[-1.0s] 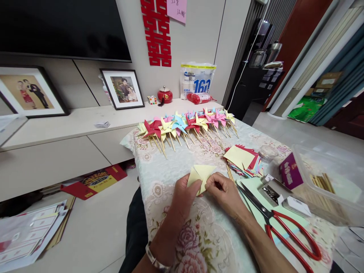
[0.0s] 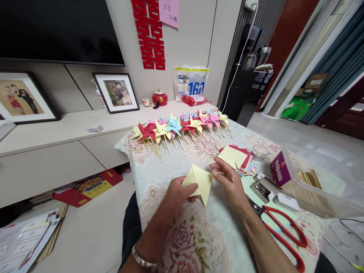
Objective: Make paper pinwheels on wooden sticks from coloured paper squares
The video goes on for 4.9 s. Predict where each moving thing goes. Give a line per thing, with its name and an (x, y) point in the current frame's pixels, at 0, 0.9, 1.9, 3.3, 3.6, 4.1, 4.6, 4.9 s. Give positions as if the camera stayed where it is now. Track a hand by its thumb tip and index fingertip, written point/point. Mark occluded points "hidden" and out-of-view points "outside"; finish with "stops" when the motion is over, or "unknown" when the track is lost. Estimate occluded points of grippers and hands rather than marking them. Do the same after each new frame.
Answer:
pale yellow paper pinwheel: (199, 182) (202, 191) (206, 177) (192, 175) (193, 174) (196, 174) stops
left hand: (201, 185)/(201, 184) (198, 193)/(200, 186) (209, 180)/(205, 174) (194, 176)/(194, 171) (195, 177)/(194, 171) (197, 179)/(197, 173) (199, 181)/(200, 176) (200, 182)/(199, 177)
right hand: (213, 172)/(214, 160) (205, 192)/(200, 167) (208, 179)/(211, 159) (204, 185)/(197, 186) (203, 185)/(199, 189) (202, 184)/(204, 190) stops

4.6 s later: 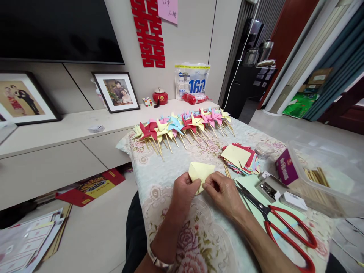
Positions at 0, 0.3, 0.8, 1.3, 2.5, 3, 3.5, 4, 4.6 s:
pale yellow paper pinwheel: (201, 174) (201, 174) (202, 175) (202, 176) (204, 183) (208, 191) (207, 195) (208, 196) (211, 184)
left hand: (203, 181)/(202, 175) (204, 181)/(202, 176) (205, 183)/(205, 178) (205, 184)/(205, 181) (204, 185)/(207, 181) (206, 195)/(209, 193) (200, 198)/(205, 192) (200, 198)/(201, 192) (212, 182)/(209, 176)
right hand: (205, 184)/(209, 190) (206, 184)/(209, 190) (206, 184)/(210, 191) (207, 184)/(210, 191) (212, 174)/(213, 163) (210, 186)/(207, 164) (208, 196)/(202, 168) (209, 197)/(202, 168) (211, 182)/(214, 158)

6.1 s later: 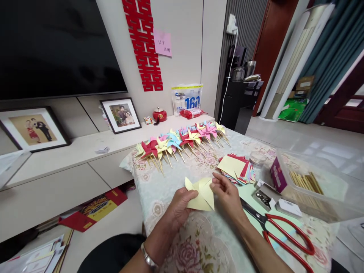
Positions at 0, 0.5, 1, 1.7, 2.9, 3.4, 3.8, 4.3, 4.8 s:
pale yellow paper pinwheel: (201, 193) (193, 169) (195, 172) (194, 172) (198, 177) stops
left hand: (201, 191)/(202, 190) (193, 168)/(195, 166) (195, 169)/(197, 168) (195, 170)/(197, 169) (199, 179)/(203, 176) (199, 179)/(202, 176) (200, 180)/(202, 177) (200, 180)/(201, 177) (199, 180)/(200, 179)
right hand: (211, 182)/(213, 174) (207, 174)/(205, 175) (204, 178)/(199, 176) (203, 178)/(197, 178) (200, 180)/(205, 185) stops

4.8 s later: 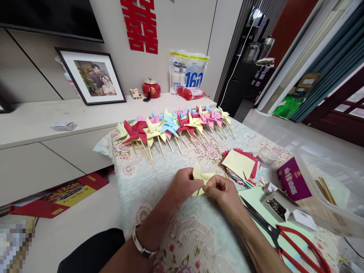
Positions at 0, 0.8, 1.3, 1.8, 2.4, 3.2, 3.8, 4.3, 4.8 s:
pale yellow paper pinwheel: (202, 180) (203, 194) (204, 198) (206, 195) (209, 184) (198, 180) (194, 182) (192, 180) (194, 179)
left hand: (204, 184)/(204, 181) (199, 195)/(202, 193) (199, 201)/(209, 196) (205, 195)/(205, 187) (213, 187)/(210, 179) (199, 180)/(202, 173) (195, 181)/(199, 174) (194, 180)/(197, 174) (195, 182)/(200, 177)
right hand: (203, 186)/(209, 191) (208, 186)/(205, 166) (206, 197)/(201, 169) (208, 195)/(204, 167) (212, 181)/(216, 162) (212, 181)/(215, 165) (205, 186)/(201, 178) (203, 191)/(198, 189) (200, 193)/(196, 192)

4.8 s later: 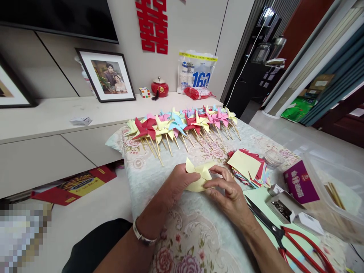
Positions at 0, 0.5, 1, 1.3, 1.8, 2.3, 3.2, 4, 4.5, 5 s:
pale yellow paper pinwheel: (200, 175) (203, 178) (203, 180) (204, 181) (205, 182) (205, 182) (204, 180) (202, 179) (203, 178) (200, 176)
left hand: (201, 178)/(206, 174) (205, 183)/(208, 179) (206, 184)/(210, 180) (207, 185)/(210, 181) (206, 186)/(209, 183) (207, 188)/(209, 184) (207, 181)/(206, 180) (205, 180)/(206, 180) (204, 180)/(204, 179) (202, 177)/(202, 177)
right hand: (206, 189)/(203, 188) (207, 185)/(208, 189) (209, 185)/(211, 191) (209, 187)/(211, 192) (211, 188)/(213, 192) (211, 189)/(213, 193) (257, 194)/(251, 194) (282, 203)/(279, 208) (284, 203)/(281, 208) (248, 191)/(253, 198)

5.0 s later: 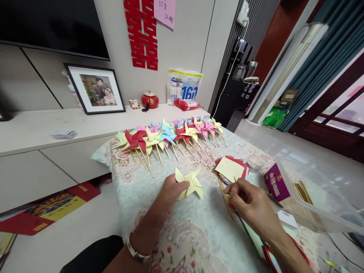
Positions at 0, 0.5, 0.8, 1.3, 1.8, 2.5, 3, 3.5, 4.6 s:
pale yellow paper pinwheel: (189, 184) (189, 183) (189, 182) (190, 186) (192, 185) (191, 186) (192, 186) (193, 187) (194, 190)
right hand: (231, 194)/(236, 200) (199, 190)/(201, 189) (203, 187)/(202, 187) (201, 189)/(199, 194) (198, 188)/(197, 193) (199, 188)/(198, 193) (200, 187)/(198, 193) (199, 188)/(202, 178) (198, 188)/(202, 175)

